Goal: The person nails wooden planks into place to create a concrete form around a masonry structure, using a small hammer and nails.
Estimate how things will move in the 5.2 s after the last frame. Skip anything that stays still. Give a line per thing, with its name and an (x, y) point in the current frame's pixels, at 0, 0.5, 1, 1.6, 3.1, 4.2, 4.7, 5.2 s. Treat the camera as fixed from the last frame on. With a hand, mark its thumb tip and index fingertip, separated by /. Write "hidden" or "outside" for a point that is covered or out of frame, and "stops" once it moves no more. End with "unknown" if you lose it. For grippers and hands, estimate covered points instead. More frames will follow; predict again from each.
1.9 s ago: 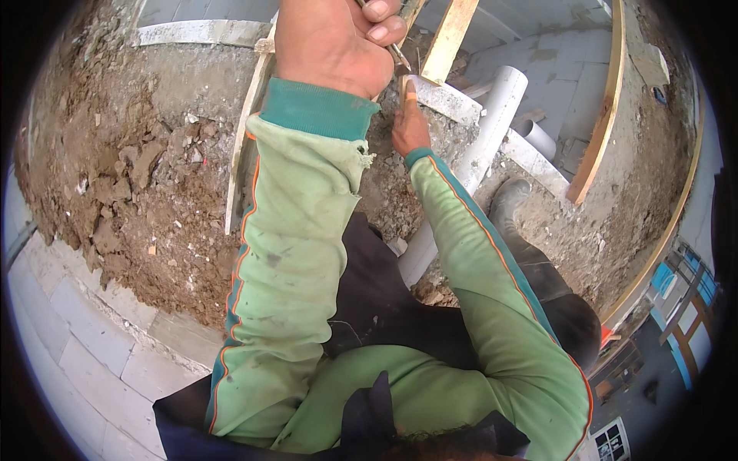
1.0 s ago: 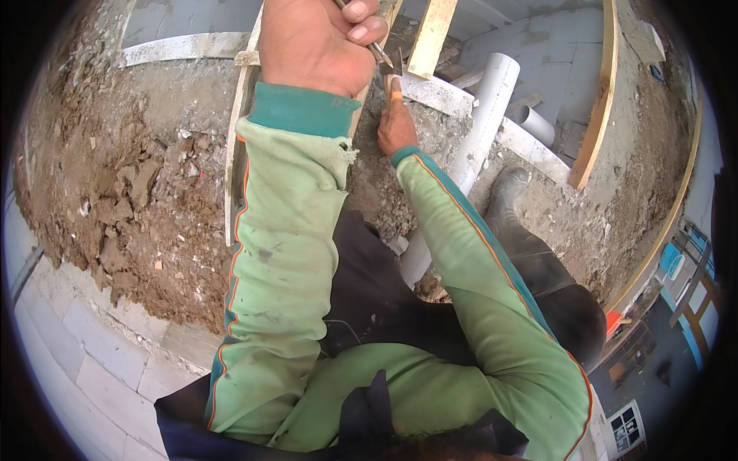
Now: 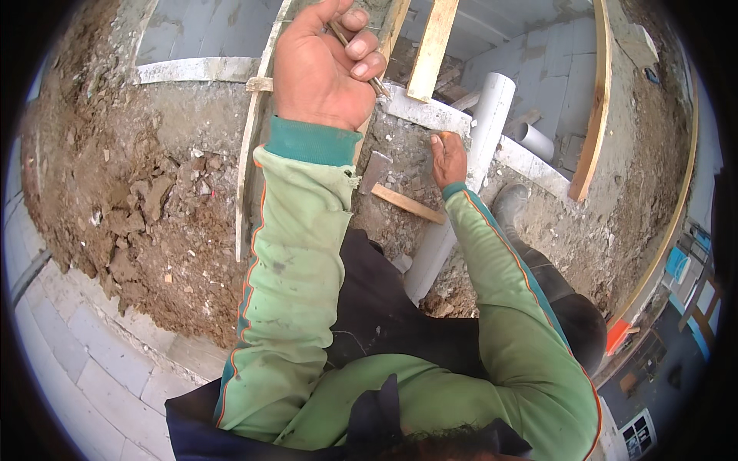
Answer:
long pale wooden plank: (434, 46) outside outside outside outside outside (463, 12) (462, 14)
bunch of metal nails: (355, 54) (329, 48) (337, 55) (324, 63) (348, 64) (364, 48) hidden hidden
left hand: outside (315, 12)/(335, 6) (322, 15)/(346, 10) (304, 16)/(329, 10) (342, 27)/(352, 21) (345, 17)/(336, 27) (392, 114)/(388, 111) (395, 112)/(394, 112)
right hand: (428, 143)/(434, 140) (423, 76)/(432, 72) (397, 67)/(419, 53) (397, 65)/(406, 53) (390, 66)/(406, 54) (385, 64)/(398, 52) (393, 65)/(405, 60) (392, 63)/(406, 57)

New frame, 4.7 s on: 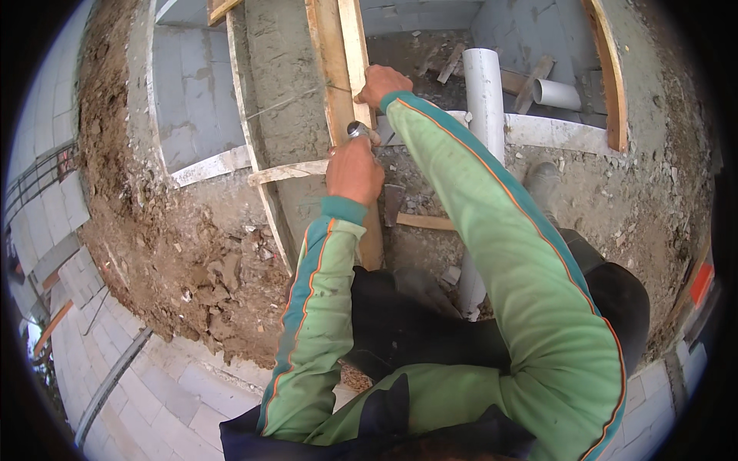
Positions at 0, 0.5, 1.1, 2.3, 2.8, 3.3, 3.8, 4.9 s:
small hatchet-style hammer with wooden handle: (414, 220) (414, 220) (414, 220) (414, 220) (414, 220) (405, 212) (418, 134) (418, 133)
long pale wooden plank: (353, 40) (353, 43) (352, 40) (357, 45) (359, 46) (355, 51) stops
left hand: (371, 157)/(367, 155) (383, 144)/(383, 143) (380, 133)/(383, 125) (374, 110)/(373, 106) (374, 115)/(368, 108) (377, 111)/(369, 105) (381, 111)/(371, 108) (381, 121)/(367, 110)
right hand: (361, 99)/(372, 86) (359, 98)/(371, 82) (357, 99)/(367, 84) (385, 115)/(390, 112) (382, 112)/(390, 113) (420, 235)/(421, 213) (411, 151)/(422, 140) (403, 160)/(409, 151)

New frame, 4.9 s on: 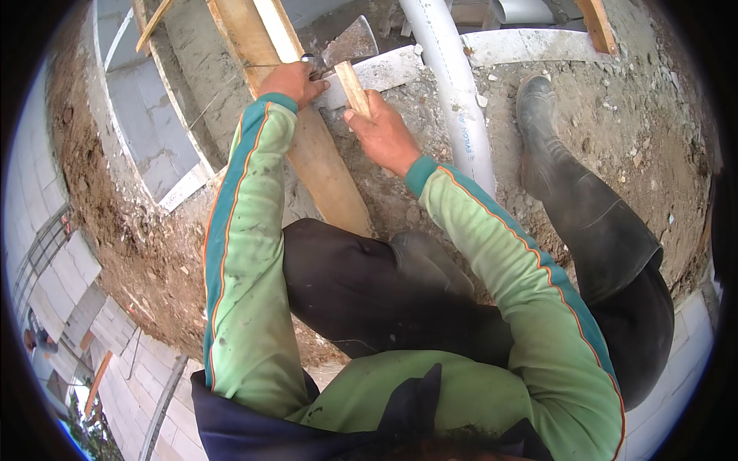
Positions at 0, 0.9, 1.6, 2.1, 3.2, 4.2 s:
small hatchet-style hammer with wooden handle: (349, 81) (345, 82) (336, 111) (335, 120) (335, 129) (384, 117)
long pale wooden plank: (277, 28) (280, 34) (270, 21) (271, 15) outside outside
left hand: (323, 85)/(307, 79) (314, 83)/(305, 76) (299, 63)/(297, 53) (294, 53)/(282, 39) (297, 59)/(286, 47) (296, 59)/(285, 52)
right hand: (348, 116)/(356, 105) (352, 113)/(367, 104) (337, 139)/(346, 135) (333, 147)/(340, 151) (336, 153)/(338, 148) (397, 125)/(399, 108)

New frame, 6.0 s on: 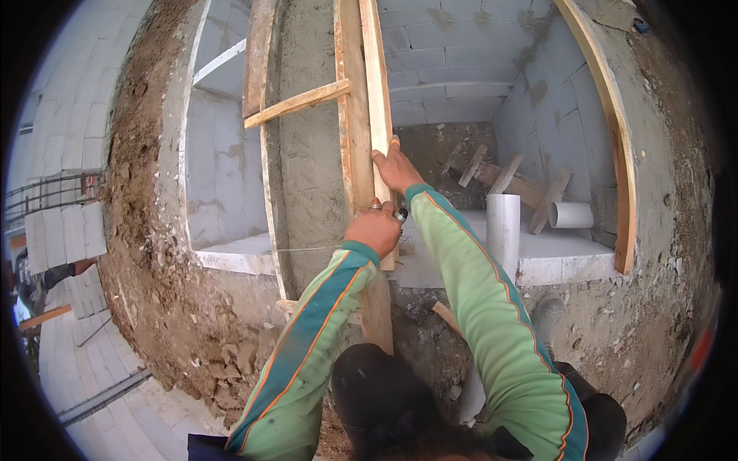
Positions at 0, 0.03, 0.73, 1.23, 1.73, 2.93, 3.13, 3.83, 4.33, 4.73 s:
small hatchet-style hammer with wooden handle: (444, 313) (444, 313) (444, 313) (444, 313) (442, 303) (447, 300) (423, 290) (484, 280) (430, 287) (554, 355)
long pale wooden plank: (376, 92) (376, 90) (382, 154) (387, 170) (386, 167) (392, 227) (389, 176) (386, 174) (392, 228) (389, 231)
left hand: (396, 230)/(387, 221) (397, 230)/(388, 222) (391, 232)/(387, 215) (390, 233)/(387, 213) (392, 226)/(389, 204) (394, 219)/(392, 203) (395, 220)/(389, 203) (392, 217)/(391, 202) (395, 208)/(392, 199) (392, 209)/(391, 199)
right hand: (377, 149)/(398, 137) (378, 151)/(398, 138) (375, 169)/(392, 152) (417, 205)/(428, 194) (448, 310)/(451, 300) (436, 320)/(438, 301) (429, 306)/(433, 286) (468, 302)/(472, 278) (423, 303)/(429, 290) (517, 347)/(530, 302)

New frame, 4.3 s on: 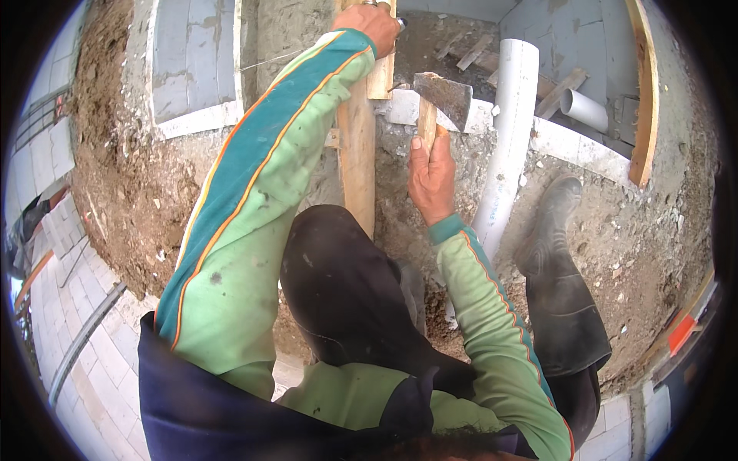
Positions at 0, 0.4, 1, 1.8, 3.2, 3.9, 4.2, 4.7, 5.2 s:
small hatchet-style hammer with wooden handle: (428, 116) (649, 156) (624, 242) (532, 65) (472, 96) (635, 370) outside (618, 435) hidden
long pale wooden plank: (381, 67) (379, 69) (389, 70) (381, 71) outside outside stops
left hand: (388, 35)/(385, 27) (384, 38)/(383, 30) (387, 29)/(388, 27) (385, 33)/(382, 30) (421, 50)/(406, 40) (300, 394)/(290, 390) (251, 407)/(244, 396) unknown
right hand: (418, 139)/(425, 127) (598, 134)/(594, 89) (528, 162)/(538, 129) (504, 113)/(517, 90) (451, 119)/(462, 112) (597, 369)/(595, 369) (513, 452)/(506, 458) (591, 430)/(585, 431) unknown

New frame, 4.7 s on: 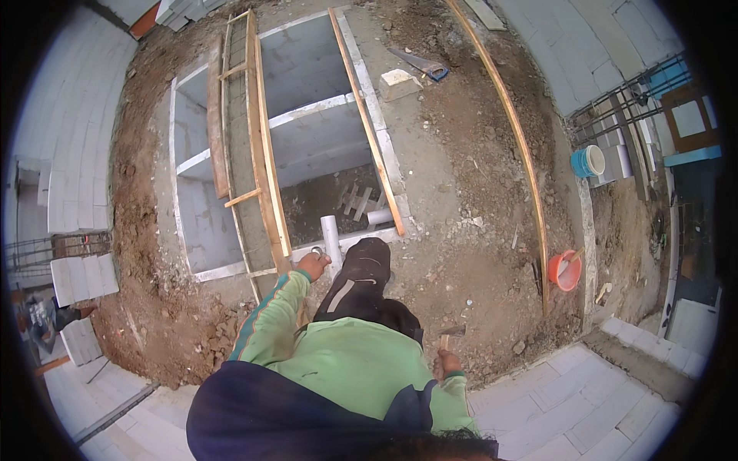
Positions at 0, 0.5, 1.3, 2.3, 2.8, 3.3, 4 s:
small hatchet-style hammer with wooden handle: (445, 341) (516, 261) hidden hidden outside outside hidden
left hand: (336, 256)/(330, 260) (341, 236)/(331, 238) (401, 115)/(400, 125) (412, 54)/(415, 60) (430, 35)/(436, 42) (470, 7)/(472, 9) (483, 32)/(480, 33)
right hand: (443, 353)/(441, 356) (509, 263)/(509, 269) (538, 134)/(538, 138) (484, 18)/(487, 19) outside outside (344, 36)/(342, 41)

